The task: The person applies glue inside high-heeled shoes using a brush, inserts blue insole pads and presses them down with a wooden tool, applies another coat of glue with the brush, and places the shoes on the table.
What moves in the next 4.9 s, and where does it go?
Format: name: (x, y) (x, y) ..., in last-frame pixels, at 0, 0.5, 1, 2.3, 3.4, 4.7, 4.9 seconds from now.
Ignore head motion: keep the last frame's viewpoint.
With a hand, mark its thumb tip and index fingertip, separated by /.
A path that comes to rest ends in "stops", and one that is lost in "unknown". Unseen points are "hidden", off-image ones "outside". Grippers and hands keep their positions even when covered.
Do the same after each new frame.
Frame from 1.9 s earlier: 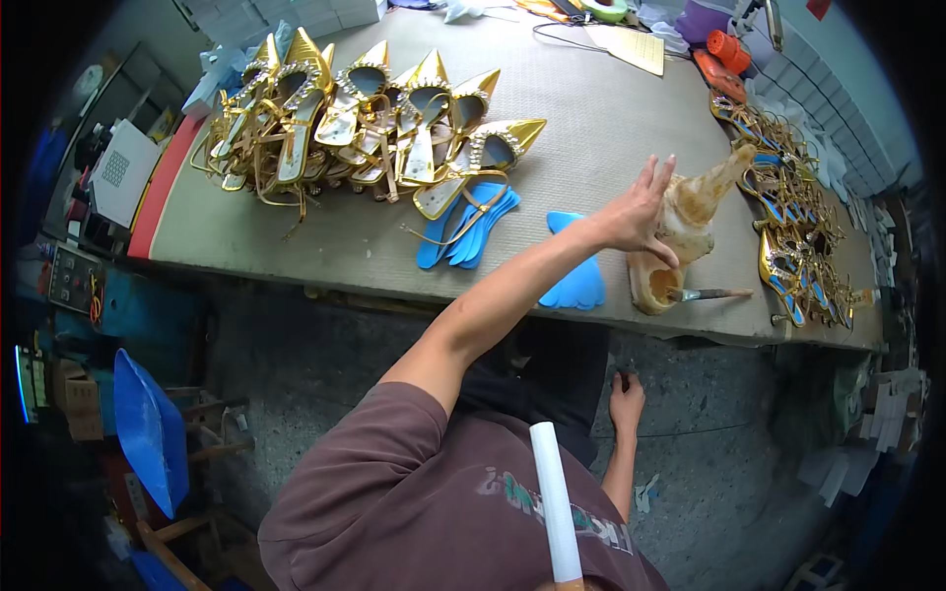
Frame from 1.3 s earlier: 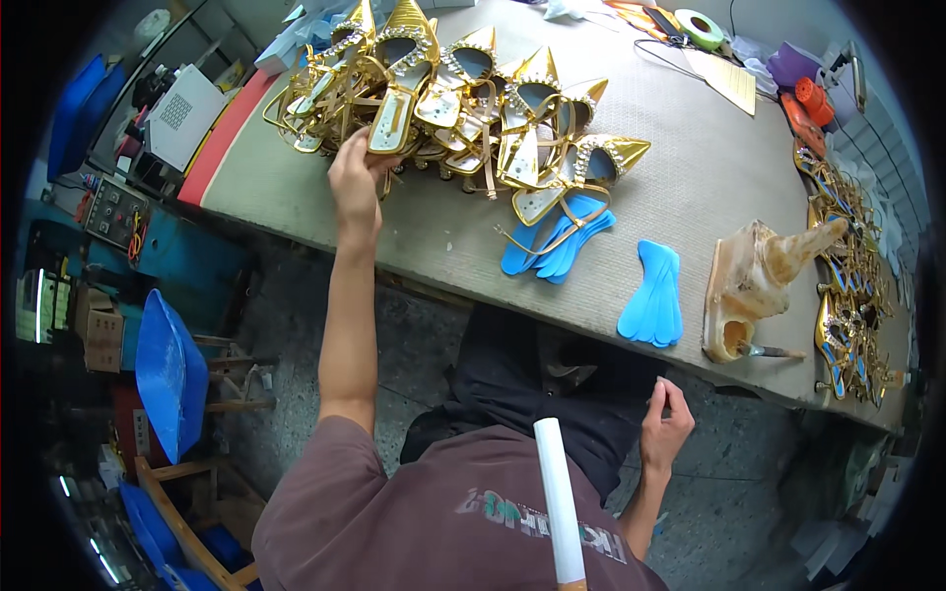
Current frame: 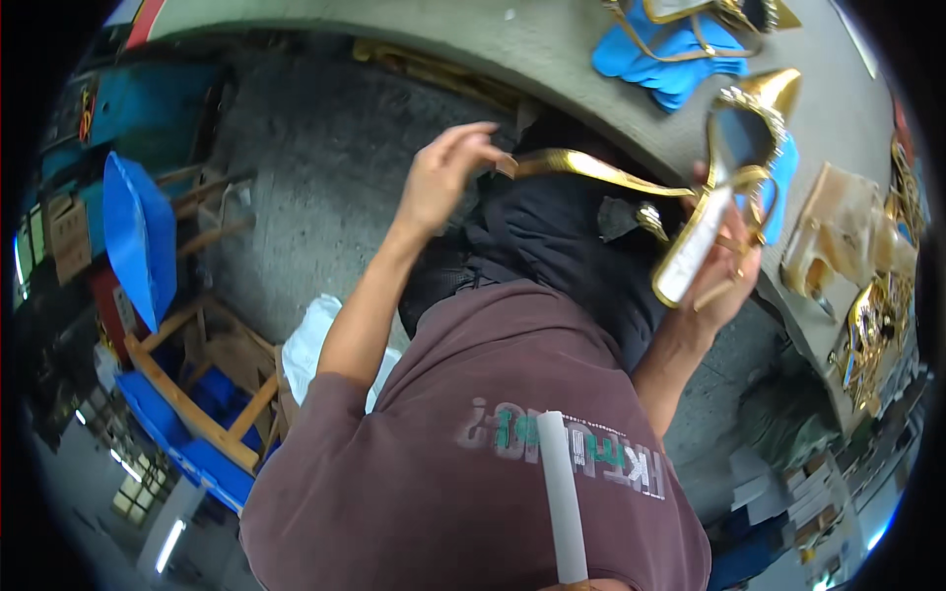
gold high-heeled shoe with rhinestones: (724, 185) (766, 229) (776, 248) (749, 165) (786, 201) (787, 215) (776, 221)
glue brush with wooden handle: (829, 308) (829, 308) (829, 308) (829, 308) (829, 308) (829, 308) (813, 294)
left hand: (482, 139)/(494, 125) (433, 224)/(454, 263) (472, 247)/(486, 254) (708, 141)/(707, 152) (744, 223)/(737, 198) (722, 160)/(697, 172) (651, 106)/(683, 167)
right hand: (742, 215)/(745, 173) (780, 283)/(774, 225) (775, 288)/(784, 236) (778, 189)/(793, 164) (779, 260)/(807, 253) (848, 329)/(863, 329) (836, 297)/(808, 301)

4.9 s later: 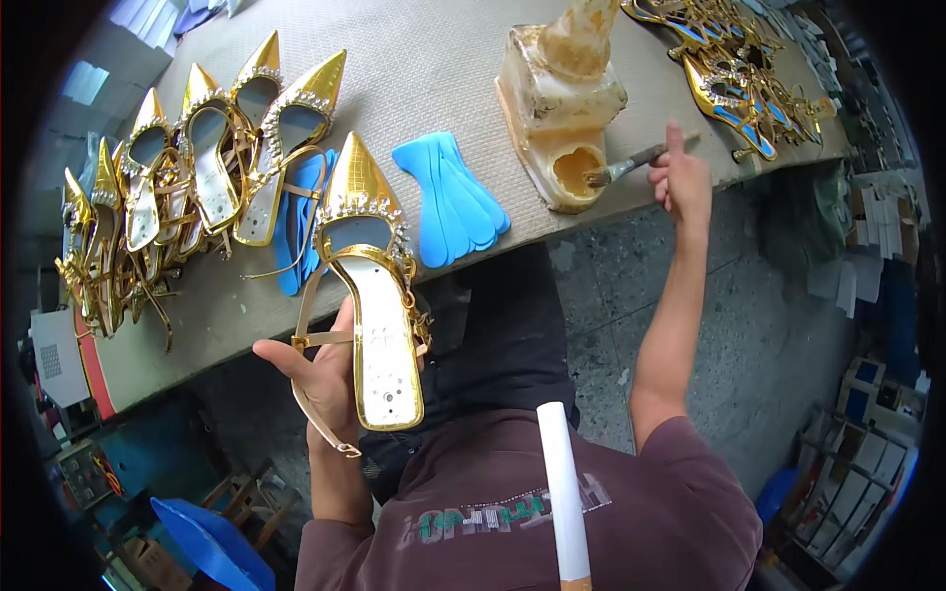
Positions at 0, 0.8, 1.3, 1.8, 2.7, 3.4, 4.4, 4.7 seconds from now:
gold high-heeled shoe with rhinestones: (371, 284) (377, 270) (379, 270) (387, 268) (376, 277) (379, 281) (388, 284) (389, 285)
glue brush with wooden handle: (647, 155) (690, 194) (759, 187) (758, 248) (446, 274) (447, 267) (490, 343) (499, 391)
left hand: (250, 353)/(377, 281) (289, 311)/(377, 265) (305, 308)/(380, 262) (307, 294)/(394, 239) (282, 292)/(400, 250) (287, 294)/(399, 253) (293, 295)/(385, 248) (284, 286)/(374, 242)
right hand: (661, 126)/(654, 165) (683, 150)/(655, 165) (814, 177)/(775, 161) (811, 269)/(785, 258) (410, 248)/(416, 252) (407, 249)/(411, 254) (498, 325)/(489, 330) (498, 381)/(507, 374)

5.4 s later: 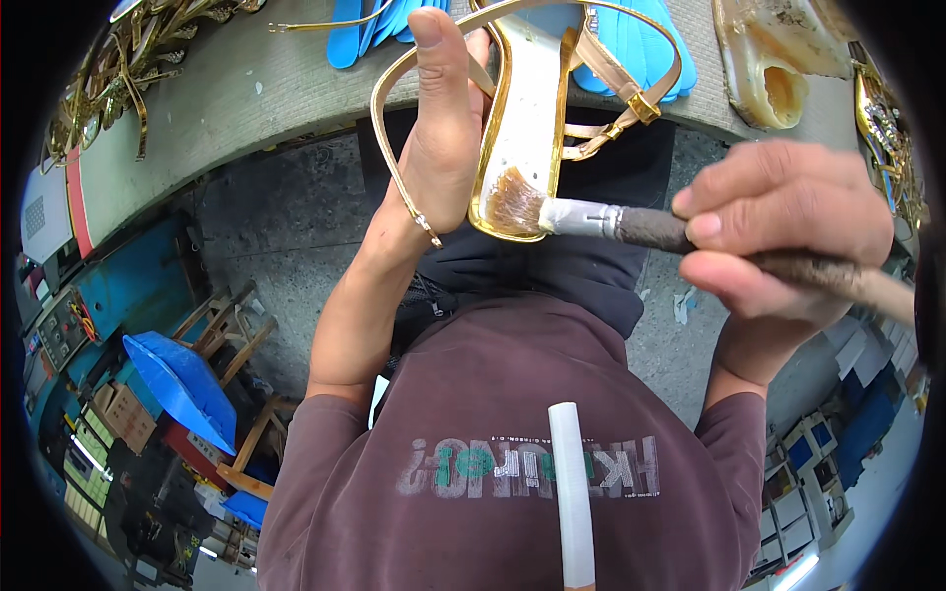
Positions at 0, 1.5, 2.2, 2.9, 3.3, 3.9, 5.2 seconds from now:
gold high-heeled shoe with rhinestones: (529, 71) (547, 64) (545, 85) (540, 82) (406, 31) (539, 72) (550, 93)
glue brush with wooden handle: (695, 236) (629, 185) (642, 208) (676, 297) (919, 330) outside (607, 110)
blue insole pad: (639, 41) (639, 41) (639, 41) (639, 41) (639, 41) outside (549, 154)
left hand: (397, 12)/(531, 36) (516, 142)/(504, 54) (444, 99)/(534, 47) (387, 55)/(538, 45) (167, 216)/(388, 8) (474, 68)/(565, 78) (571, 214)/(576, 144)
right hand: (685, 295)/(714, 229) (596, 123)/(615, 107) (618, 138)/(625, 149) (667, 269)/(672, 268) unknown

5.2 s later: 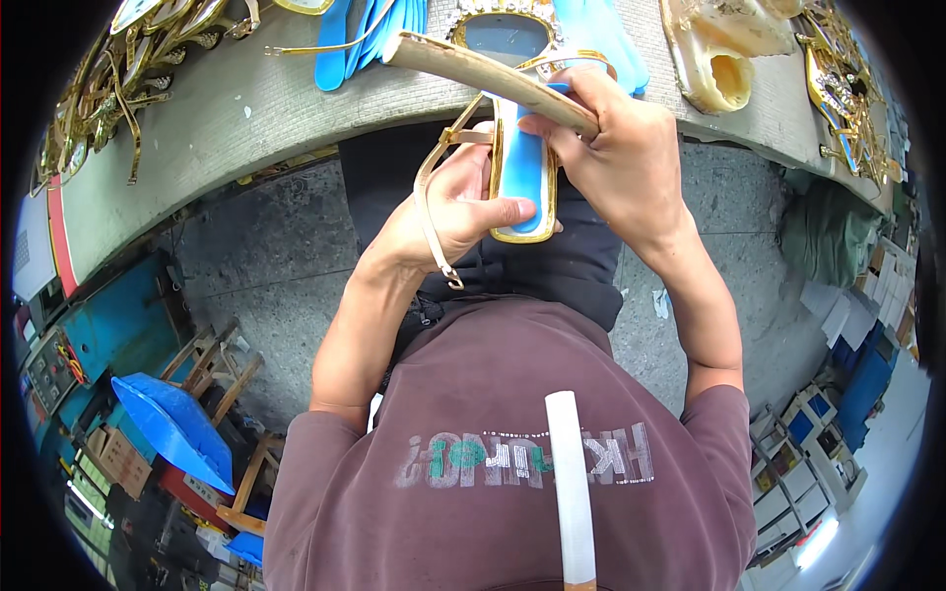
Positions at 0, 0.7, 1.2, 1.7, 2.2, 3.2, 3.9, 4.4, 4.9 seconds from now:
gold high-heeled shoe with rhinestones: (517, 103) (514, 92) (511, 84) (534, 68) (535, 59) (506, 64) (515, 91) (544, 41) outside
glue brush with wooden handle: (569, 114) (531, 184) (536, 170) (834, 297) (876, 238) (615, 167) (630, 239) (738, 261) (857, 373)
blue insole pad: (520, 160) (515, 134) (509, 128) (526, 127) (509, 122) (506, 108) (511, 121) (545, 92) outside
left hand: (547, 209)/(544, 149) (525, 224)/(534, 151) (523, 230)/(534, 149) (552, 168)/(545, 137) (430, 78)/(521, 122) (407, 72)/(505, 72) (361, 77)/(487, 61) (413, 52)/(511, 50) unknown
right hand: (546, 117)/(548, 94) (541, 168)/(537, 97) (554, 168)/(524, 96) (880, 329)/(815, 243) (889, 222)/(876, 202) (564, 95)/(585, 104) (653, 226)/(646, 230) (735, 207)/(712, 220) (853, 460)/(863, 431)

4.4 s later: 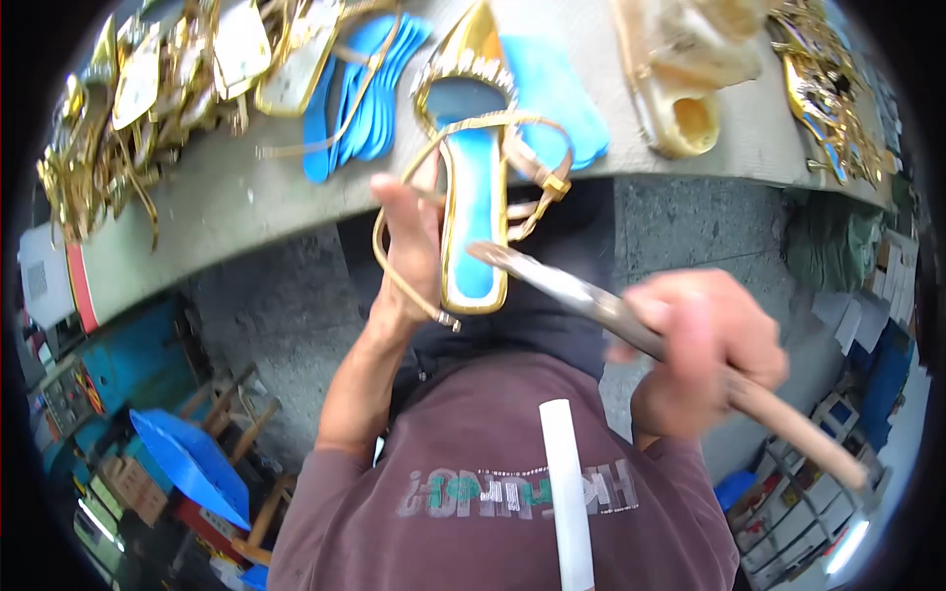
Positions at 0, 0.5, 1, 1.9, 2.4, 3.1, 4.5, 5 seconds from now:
gold high-heeled shoe with rhinestones: (471, 152) outside outside outside outside outside hidden hidden
gold high-heeled shoe with rhinestones: (239, 33) (239, 33) (239, 33) (404, 45) (463, 110) (418, 168) (467, 177) (439, 190)
glue brush with wooden handle: (665, 343) (830, 419) (874, 429) (601, 192) (621, 195) (815, 263) (561, 230) (591, 167)
blue insole pad: (473, 207) outside outside outside hidden hidden hidden hidden
left hand: (362, 180)/(470, 134) outside (343, 24)/outside (372, 124)/(395, 79) (438, 156)/(472, 131) (407, 205)/(433, 183) (352, 176)/(480, 152) (330, 178)/(453, 155)
right hand: (663, 289)/(640, 305) (826, 506)/(840, 475) unknown

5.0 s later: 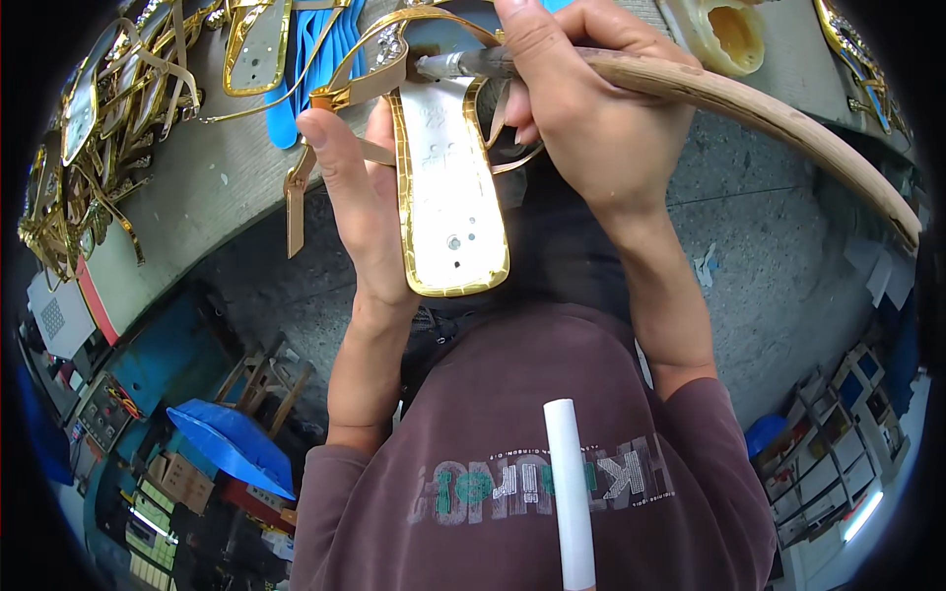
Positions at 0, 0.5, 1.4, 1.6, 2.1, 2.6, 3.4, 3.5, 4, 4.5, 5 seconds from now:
gold high-heeled shoe with rhinestones: (440, 126) (437, 118) (441, 115) (442, 108) (435, 110) (435, 104) (458, 94) (457, 99) (464, 123) (420, 123) (171, 285)
glue brush with wooden handle: (628, 74) (636, 91) (626, 329) (642, 314) (653, 188) (673, 62) (548, 223) (553, 217) (603, 335) (816, 414) outside
left hand: (279, 134)/(444, 80) (290, 114)/(433, 62) (280, 95)/(436, 48) (282, 100)/(438, 54) (285, 85)/(448, 40) (282, 104)/(456, 62) (371, 209)/(472, 94) (389, 210)/(442, 96) (339, 188)/(464, 97) (271, 171)/(417, 103) (165, 414)/(151, 298)
right hand: outside/(515, 57) (567, 3)/(573, 76) (686, 283)/(645, 300) (653, 285)/(657, 276) (612, 271)/(602, 202) (774, 288)/(695, 124) (505, 125)/(519, 117) (508, 129)/(520, 120) (591, 317)/(604, 298) (849, 444)/(852, 405) outside

